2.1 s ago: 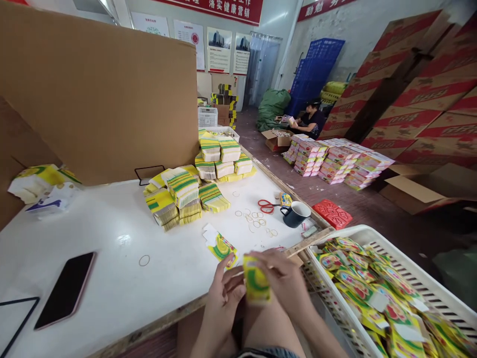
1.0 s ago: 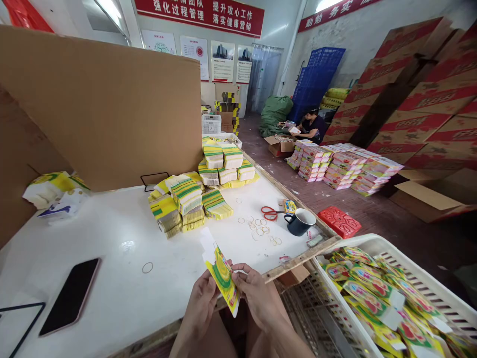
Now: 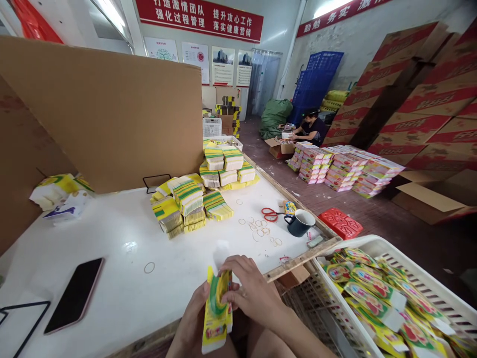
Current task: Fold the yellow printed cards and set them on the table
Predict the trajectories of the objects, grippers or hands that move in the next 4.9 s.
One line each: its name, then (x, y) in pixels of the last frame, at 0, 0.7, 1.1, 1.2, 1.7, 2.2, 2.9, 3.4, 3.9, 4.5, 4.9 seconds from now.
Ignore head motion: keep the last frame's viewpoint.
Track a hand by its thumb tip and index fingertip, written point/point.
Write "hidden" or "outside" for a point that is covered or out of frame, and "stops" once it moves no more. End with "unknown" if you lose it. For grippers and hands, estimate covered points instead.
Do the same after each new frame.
yellow printed card: (217, 308) (223, 313) (218, 317) (218, 316) (229, 291) (234, 315) (236, 307) (237, 309) (362, 264) hidden hidden
left hand: (211, 281)/(228, 282) (215, 281)/(230, 291) (219, 285)/(230, 296) (220, 285)/(228, 290) (226, 283)/(215, 265) (227, 309)/(221, 285) (233, 297)/(231, 275) (233, 298)/(229, 271) (227, 258)/(221, 242) (209, 274)/(209, 256) (211, 269)/(208, 249)
right hand: (227, 295)/(220, 276) (235, 294)/(224, 286) (231, 295)/(223, 293) (232, 293)/(223, 282) (234, 278)/(235, 286) (238, 286)/(234, 281) (239, 289)/(232, 275) (238, 288)/(232, 272) (341, 258)/(341, 247) (217, 215)/(228, 206) (225, 229)/(228, 226)

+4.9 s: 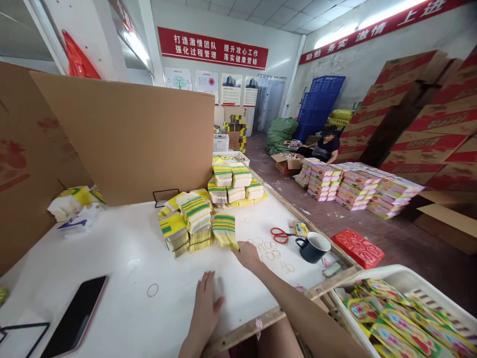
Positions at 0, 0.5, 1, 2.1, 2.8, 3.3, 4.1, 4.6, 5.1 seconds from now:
stack of yellow printed cards: (225, 231) (218, 274) (230, 288) (237, 287) (237, 284) (242, 279) (239, 282) (233, 278) (236, 280)
red-handled scissors: (281, 235) (281, 235) (281, 235) (274, 228) (260, 319) (252, 306) (259, 234) stops
left hand: (218, 295)/(214, 272) (215, 289)/(206, 271) (215, 286)/(217, 272) (221, 285)/(221, 277) (234, 275)/(240, 281) (241, 274)/(238, 281) (234, 266)/(234, 261) (222, 250)/(221, 246) (214, 260)/(211, 257)
right hand: (234, 250)/(236, 247) (224, 290)/(215, 246) (240, 264)/(244, 261) (272, 229)/(273, 226) (269, 294)/(253, 331) (272, 283)/(252, 315) (256, 237)/(258, 233) (237, 284)/(243, 267) (265, 294)/(267, 279)

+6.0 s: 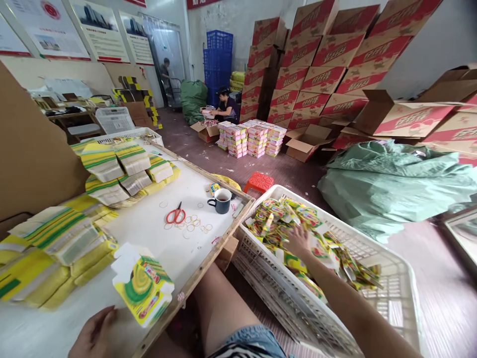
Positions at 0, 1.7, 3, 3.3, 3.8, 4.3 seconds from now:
stack of yellow printed cards: (143, 286) (144, 327) (96, 319) (86, 330) outside outside
left hand: (116, 310)/(116, 308) (139, 299)/(144, 282) (135, 306)/(113, 295) (127, 308)/(119, 307) (115, 316)/(120, 316) (111, 315)/(103, 311)
right hand: (287, 242)/(286, 233) (171, 303)/(169, 288) (155, 288)/(144, 278) (155, 285)/(143, 279) (119, 309)/(97, 296) (122, 288)/(112, 278)

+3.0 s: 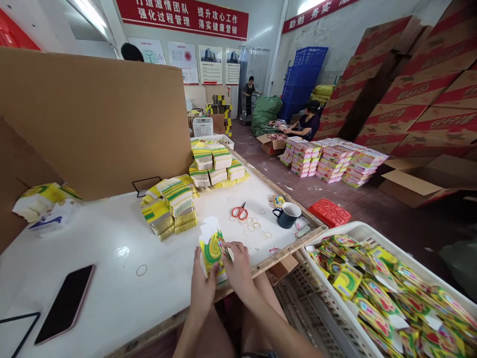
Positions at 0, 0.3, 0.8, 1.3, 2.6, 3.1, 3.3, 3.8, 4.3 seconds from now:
stack of yellow printed cards: (212, 251) (215, 252) (213, 239) stops
yellow printed card: hidden hidden (212, 253) (212, 250) (222, 278) (226, 272) (228, 278) (231, 297) (231, 292)
left hand: (215, 261)/(201, 246) (212, 259)/(205, 256) (212, 258)/(213, 260) (209, 256)/(202, 251) (213, 256)/(224, 260) (222, 264)/(218, 252) (222, 271)/(210, 247) (225, 288)/(220, 255) (227, 286)/(229, 262)
right hand: (228, 257)/(222, 245) (230, 254)/(224, 245) (215, 255)/(207, 239) (215, 242)/(211, 233) (217, 244)/(215, 242) (230, 255)/(228, 254) (234, 262)/(235, 242) (238, 270)/(234, 260) (238, 278)/(233, 262)

